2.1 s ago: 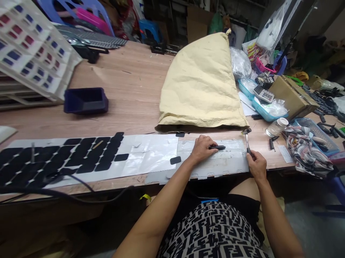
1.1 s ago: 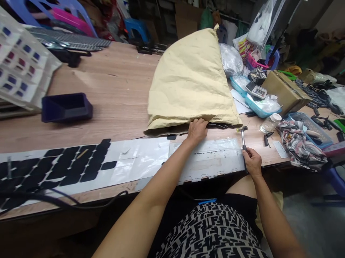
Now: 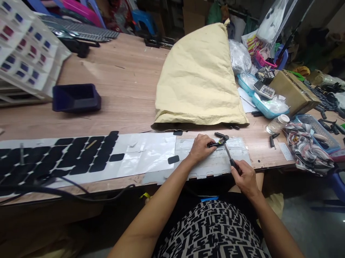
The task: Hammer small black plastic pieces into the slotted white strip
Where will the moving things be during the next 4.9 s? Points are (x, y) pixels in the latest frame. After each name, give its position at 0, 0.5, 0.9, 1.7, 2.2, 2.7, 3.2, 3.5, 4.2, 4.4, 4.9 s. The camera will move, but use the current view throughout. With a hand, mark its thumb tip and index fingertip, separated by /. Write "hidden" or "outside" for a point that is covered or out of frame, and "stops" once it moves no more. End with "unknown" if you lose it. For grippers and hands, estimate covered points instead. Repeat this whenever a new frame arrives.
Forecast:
small hammer: (229, 153) (230, 150) (250, 141) (250, 142) (246, 144) (229, 152) (236, 147) (248, 142) stops
small black plastic piece: (215, 144) (216, 143) (220, 165) hidden hidden hidden hidden hidden hidden hidden hidden
small black plastic piece: (220, 135) (220, 135) (220, 135) (226, 128) (220, 143) (216, 143) (218, 143) (224, 167) hidden hidden hidden
small black plastic piece: hidden hidden hidden hidden hidden hidden hidden hidden (228, 126) (228, 126) (217, 142)
left hand: (215, 147)/(215, 143) (215, 147)/(216, 140) (218, 168)/(220, 165) (222, 131)/(222, 129) (217, 146)/(218, 142) (218, 145)/(219, 142) (218, 145)/(218, 141) (220, 169)/(222, 165) (224, 130)/(229, 124) (226, 128)/(227, 127) (217, 144)/(218, 142)
right hand: (233, 167)/(231, 163) (234, 163)/(232, 160) (249, 151)/(249, 149) (249, 152)/(248, 150) (247, 156)/(245, 153) (234, 165)/(231, 161) (239, 159)/(238, 156) (248, 152)/(248, 150) stops

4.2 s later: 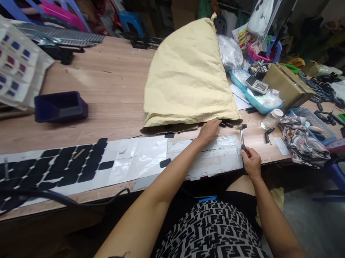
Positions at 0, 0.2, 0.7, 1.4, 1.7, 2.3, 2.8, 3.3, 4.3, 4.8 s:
small hammer: (243, 139) (243, 140) (242, 140) (222, 150) (225, 147) (243, 138) (243, 138) (243, 139) (221, 149) (240, 138)
small black plastic piece: (222, 125) (222, 125) (211, 142) (210, 140) (211, 140) (215, 186) hidden hidden hidden hidden
small black plastic piece: (229, 125) (229, 125) (229, 125) (229, 125) (229, 125) (229, 125) (229, 125) (223, 132) (208, 141) (209, 141)
left hand: (218, 129)/(223, 122) (220, 126)/(221, 125) (211, 144)/(212, 141) (212, 143)/(213, 140) (212, 143)/(213, 140) (211, 188)/(216, 184) (224, 131)/(228, 126) (220, 135)/(221, 133) (208, 143)/(210, 140) (208, 144)/(210, 141)
right hand: (243, 151)/(242, 148) (243, 151)/(242, 149) (243, 151)/(242, 149) (227, 164)/(225, 159) (229, 160)/(228, 157) (243, 149)/(243, 147) (243, 150)/(242, 147) (243, 150)/(242, 148) (226, 163)/(224, 158) (241, 149)/(241, 146)

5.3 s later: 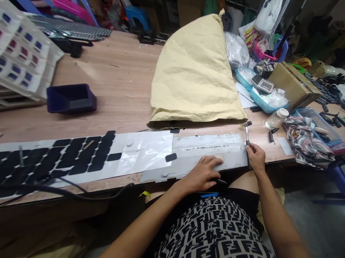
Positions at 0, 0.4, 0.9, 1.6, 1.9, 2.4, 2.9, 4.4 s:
small hammer: (247, 135) (247, 135) (247, 135) (247, 136) (232, 147) (226, 150) (246, 139) (229, 145)
left hand: (215, 182)/(219, 180) (220, 139)/(221, 141) (234, 120)/(230, 121) (215, 146)/(214, 143) (215, 144)/(215, 142) (215, 143)/(214, 142) (215, 146)/(214, 143) (213, 140)/(214, 138)
right hand: (247, 146)/(246, 144) (246, 146)/(246, 144) (247, 147)/(245, 145) (247, 148)/(246, 146) (236, 161)/(234, 158) (231, 164)/(228, 159) (247, 150)/(247, 147) (233, 158)/(231, 154)

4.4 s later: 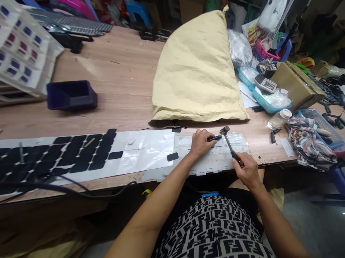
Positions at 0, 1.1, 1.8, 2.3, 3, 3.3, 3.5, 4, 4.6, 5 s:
small hammer: (230, 146) (251, 136) (251, 137) (251, 137) (227, 148) (227, 147) (245, 139) (250, 136) stops
small black plastic piece: (215, 138) (219, 181) hidden hidden hidden hidden hidden hidden hidden hidden
left hand: (215, 140)/(215, 138) (213, 183)/(218, 181) (210, 122)/(212, 121) (215, 142)/(215, 139) (215, 141)/(215, 138) (215, 141)/(215, 138) (215, 141)/(215, 138) (214, 185)/(217, 184) (197, 125)/(197, 126) (185, 127)/(181, 125)
right hand: (235, 159)/(232, 155) (250, 147)/(250, 145) (250, 148)/(250, 146) (251, 149)/(249, 147) (232, 161)/(229, 156) (232, 159)/(230, 155) (246, 149)/(245, 146) (249, 147)/(249, 145) stops

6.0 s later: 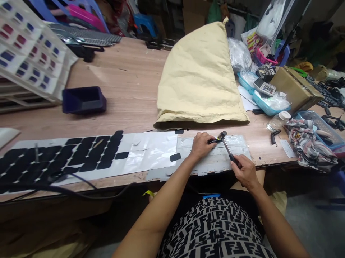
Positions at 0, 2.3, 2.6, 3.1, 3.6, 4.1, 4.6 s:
small hammer: (228, 149) (248, 137) (248, 137) (229, 148) (225, 148) (246, 138) (247, 137)
small black plastic piece: hidden hidden (216, 140) (215, 140) (214, 139) (218, 161) hidden
left hand: (215, 143)/(216, 140) (204, 122)/(198, 121) (213, 143)/(214, 141) (215, 143)/(215, 140) (216, 142)/(216, 140) (217, 164)/(219, 161) (217, 156)/(216, 157)
right hand: (233, 161)/(230, 158) (248, 149)/(247, 147) (248, 149)/(247, 146) (234, 160)/(231, 157) (230, 160)/(228, 157) (247, 148)/(247, 146) (247, 149)/(246, 146)

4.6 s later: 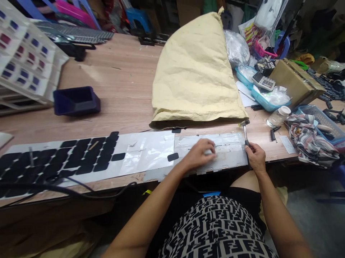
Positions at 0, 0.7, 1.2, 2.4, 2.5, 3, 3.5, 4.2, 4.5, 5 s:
small hammer: (246, 135) (245, 136) (246, 136) (222, 149) (224, 148) (244, 134) stops
small black plastic piece: hidden hidden (217, 139) (211, 139) (212, 138) (220, 164) hidden hidden hidden hidden
left hand: (215, 155)/(214, 156) (209, 119)/(211, 113) (216, 140)/(215, 139) (213, 141)/(215, 138) (213, 141)/(216, 138) (216, 167)/(220, 164) (213, 145)/(214, 149) (210, 117)/(212, 113) (212, 118)/(212, 115) (214, 143)/(214, 139)
right hand: (246, 146)/(245, 144) (246, 147)/(245, 145) (246, 147)/(245, 144) (228, 162)/(226, 158) (229, 160)/(227, 156) (245, 144)/(245, 142) stops

